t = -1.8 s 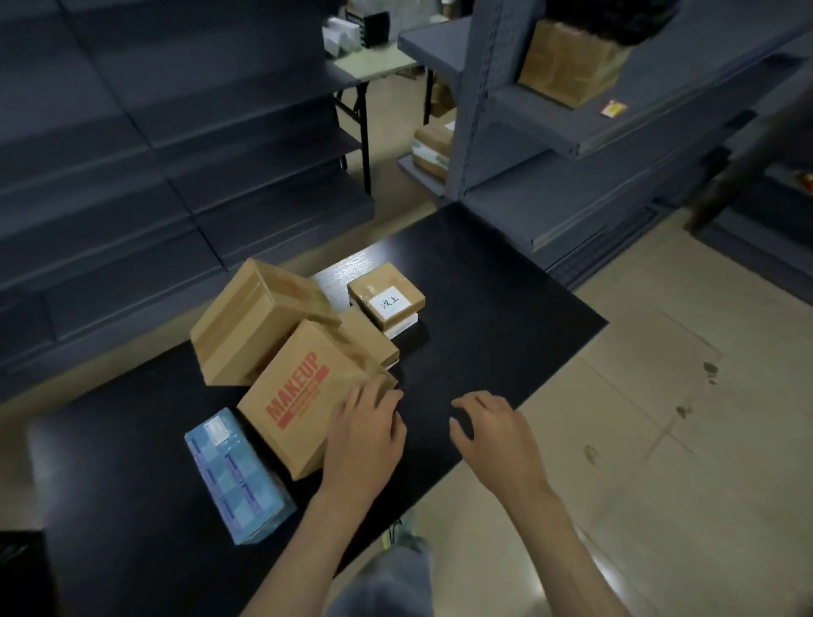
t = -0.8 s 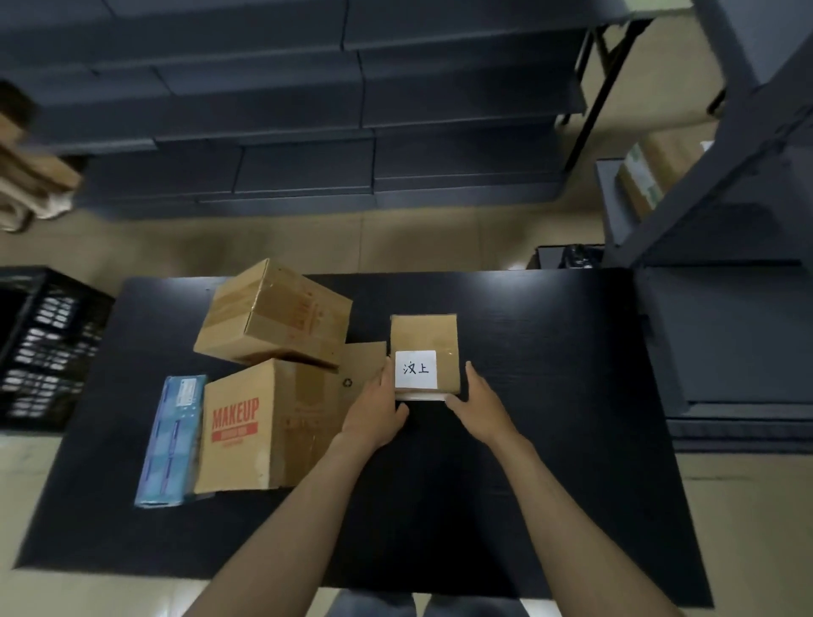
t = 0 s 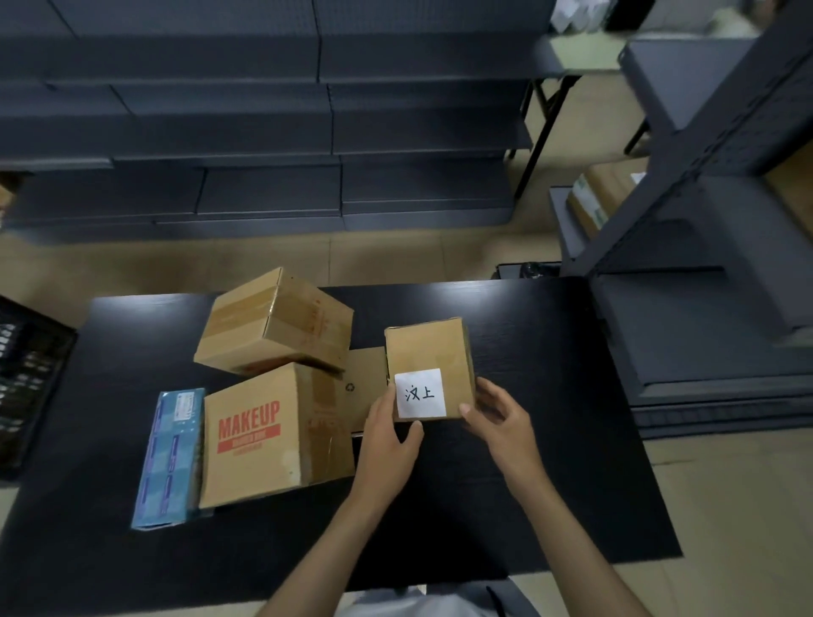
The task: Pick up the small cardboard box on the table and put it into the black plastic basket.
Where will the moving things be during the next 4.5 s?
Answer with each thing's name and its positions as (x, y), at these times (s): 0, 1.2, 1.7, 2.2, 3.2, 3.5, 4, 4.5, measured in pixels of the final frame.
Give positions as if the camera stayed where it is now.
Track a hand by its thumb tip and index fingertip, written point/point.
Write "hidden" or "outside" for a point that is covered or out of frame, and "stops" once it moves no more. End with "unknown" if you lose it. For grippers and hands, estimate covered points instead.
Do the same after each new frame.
small flat cardboard box with white labels: (431, 370) (434, 379) (432, 350) (442, 376) (429, 386) (425, 386) (434, 424) (467, 441)
left hand: (416, 422)/(395, 379) (406, 410)/(380, 372) (444, 413)/(436, 370) (416, 416)/(428, 383) (386, 393)/(379, 375) (382, 395)/(377, 376) (387, 439)/(381, 410) (440, 488)/(421, 445)
right hand: (461, 408)/(477, 380) (469, 394)/(472, 376) (450, 371)/(457, 352) (472, 382)/(478, 370) (469, 398)/(473, 366) (465, 399)/(472, 363) (473, 440)/(481, 406) (515, 449)/(511, 421)

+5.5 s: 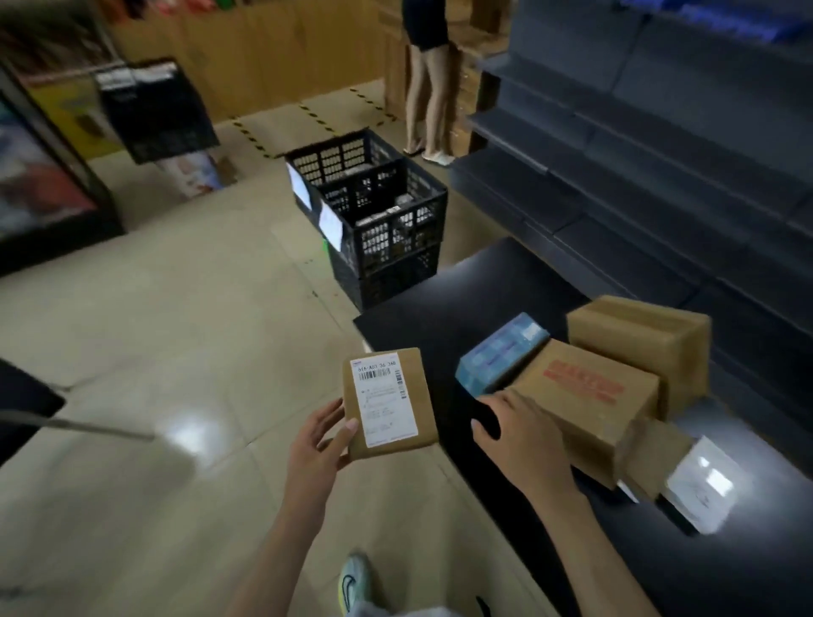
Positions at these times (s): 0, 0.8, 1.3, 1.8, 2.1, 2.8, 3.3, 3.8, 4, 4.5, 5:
small flat cardboard box with white labels: (390, 402) (253, 245) (217, 168) (242, 113) (275, 99) (322, 125) (347, 152) (355, 161) stops
left hand: (354, 422)/(343, 399) (227, 256)/(220, 248) (195, 177)/(189, 170) (223, 115)/(221, 110) (257, 97)/(257, 93) (312, 120)/(316, 120) (339, 148)/(343, 146) (347, 167)/(352, 158) (346, 170)/(354, 159) (346, 169)/(356, 163) (317, 123)/(323, 121)
right hand: (474, 420)/(481, 399) (327, 242)/(334, 233) (272, 162)/(278, 159) (286, 118)/(294, 118) (309, 105)/(316, 107) (328, 124)/(335, 128) (338, 154)/(342, 155) (337, 164)/(343, 165) (338, 164)/(343, 166) (342, 164)/(346, 166) (335, 126)/(341, 129)

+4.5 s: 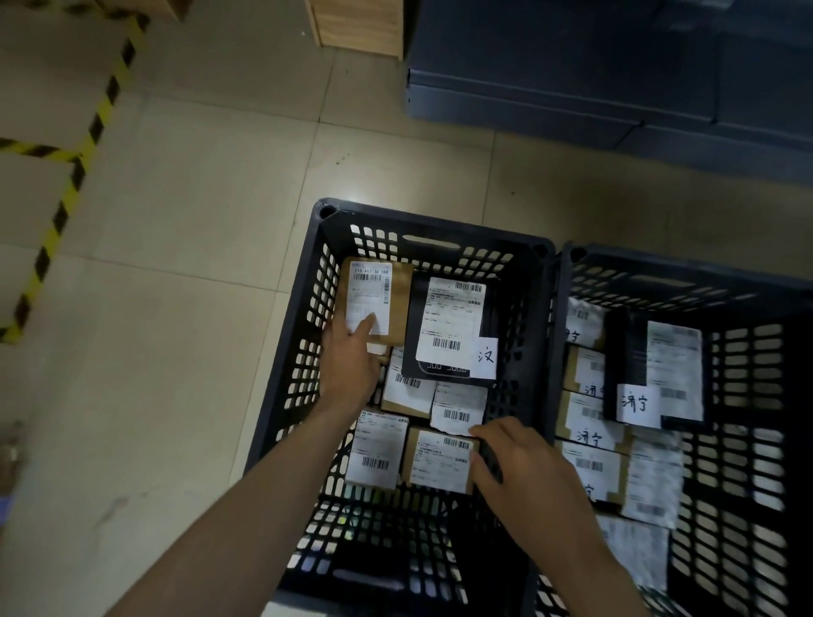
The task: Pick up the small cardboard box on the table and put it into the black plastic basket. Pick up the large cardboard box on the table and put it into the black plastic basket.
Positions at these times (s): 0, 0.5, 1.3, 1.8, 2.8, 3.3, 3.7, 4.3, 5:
left hand: (369, 358)/(370, 314) (327, 507)/(323, 454) unknown
right hand: (472, 457)/(470, 434) (554, 554)/(546, 501) unknown

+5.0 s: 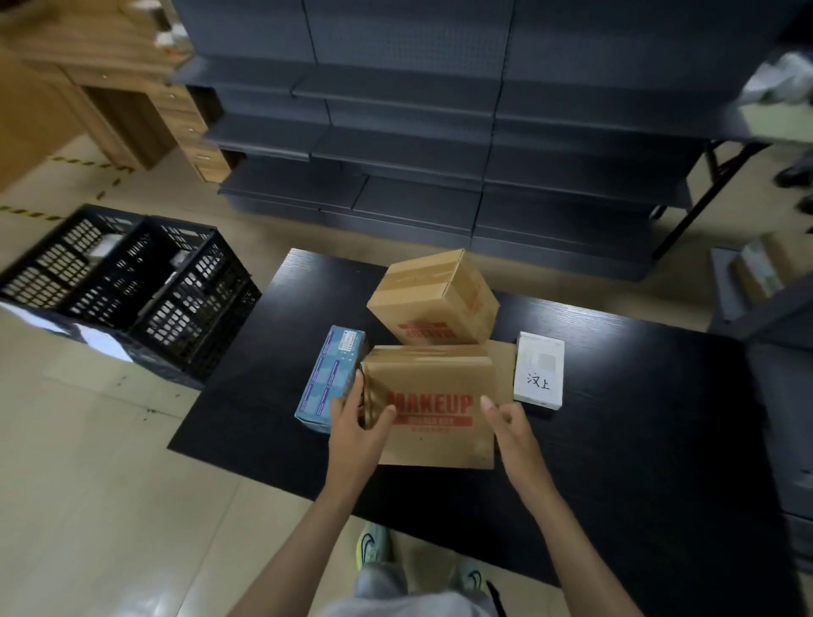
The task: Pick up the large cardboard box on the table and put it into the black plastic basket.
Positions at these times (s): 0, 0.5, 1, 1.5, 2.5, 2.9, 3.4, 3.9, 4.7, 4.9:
large cardboard box with red MAKEUP print and shipping label: (429, 406) (435, 416) (438, 418) (422, 421) (408, 443) (421, 457) (413, 466) (408, 469) (425, 457) (421, 435)
left hand: (395, 405)/(361, 371) (377, 451)/(367, 397) (375, 423)/(371, 406) (368, 421)/(352, 396) (362, 429)/(352, 411) (380, 444)/(367, 413) (400, 430)/(387, 383) (369, 470)/(342, 450) (394, 473)/(368, 437) (390, 447)/(362, 412)
right hand: (484, 396)/(484, 418) (498, 385)/(471, 414) (497, 404)/(483, 427) (465, 457)/(478, 424) (428, 484)/(467, 443) (444, 462)/(468, 424) (446, 503)/(453, 499) (447, 448)/(448, 426) (459, 508)/(481, 435) (451, 486)/(476, 415)

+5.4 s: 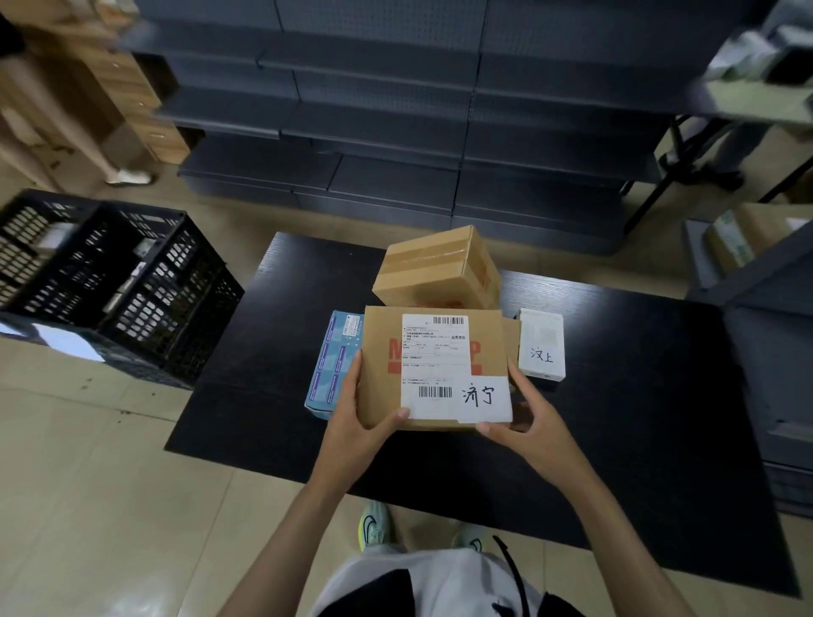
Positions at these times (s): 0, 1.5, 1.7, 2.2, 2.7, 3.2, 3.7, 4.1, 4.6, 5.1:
large cardboard box with red MAKEUP print and shipping label: (434, 368) (398, 364) (362, 369) (155, 410) outside outside outside (11, 247) (88, 271) (104, 283)
left hand: (408, 411)/(357, 353) (377, 425)/(316, 351) (350, 434)/(275, 371) (144, 483)/(65, 451) outside outside outside outside (61, 292)/(70, 265) (79, 304)/(83, 273)
right hand: (478, 431)/(506, 361) (447, 416)/(475, 343) (419, 413)/(434, 338) (232, 429)/(237, 350) outside/(1, 368) outside outside/(25, 242) (25, 282)/(53, 246) (95, 292)/(128, 275) (107, 304)/(137, 291)

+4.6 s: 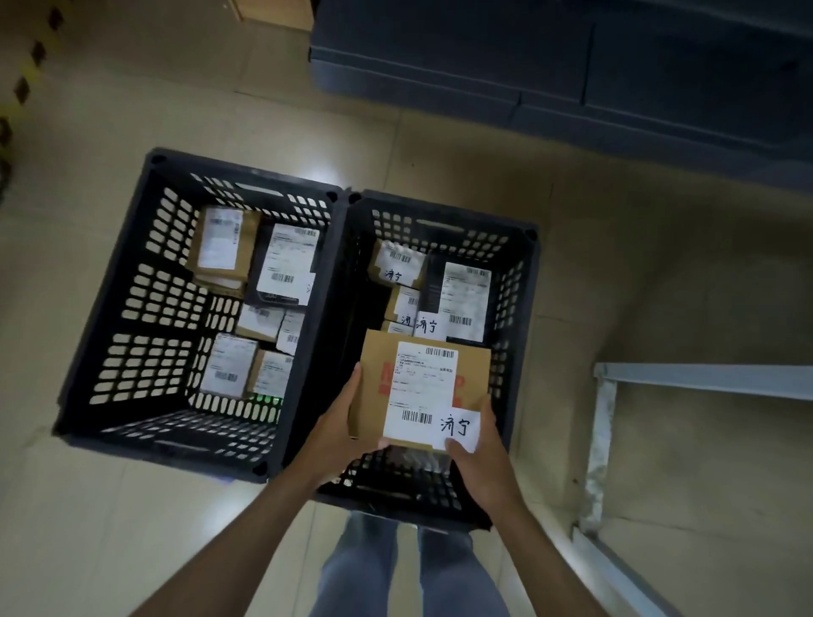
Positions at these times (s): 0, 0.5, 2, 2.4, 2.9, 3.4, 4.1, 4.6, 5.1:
left hand: (391, 446)/(358, 364) (400, 445)/(370, 368) (404, 556)/(408, 494) (369, 517)/(377, 462) (387, 462)/(390, 408) (409, 433)/(427, 373) (420, 531)/(435, 468) outside outside
right hand: (451, 439)/(485, 390) (449, 443)/(474, 399) (565, 550)/(563, 484) (481, 515)/(480, 458) (460, 479)/(466, 427) (456, 476)/(470, 426) outside/(511, 584) outside outside

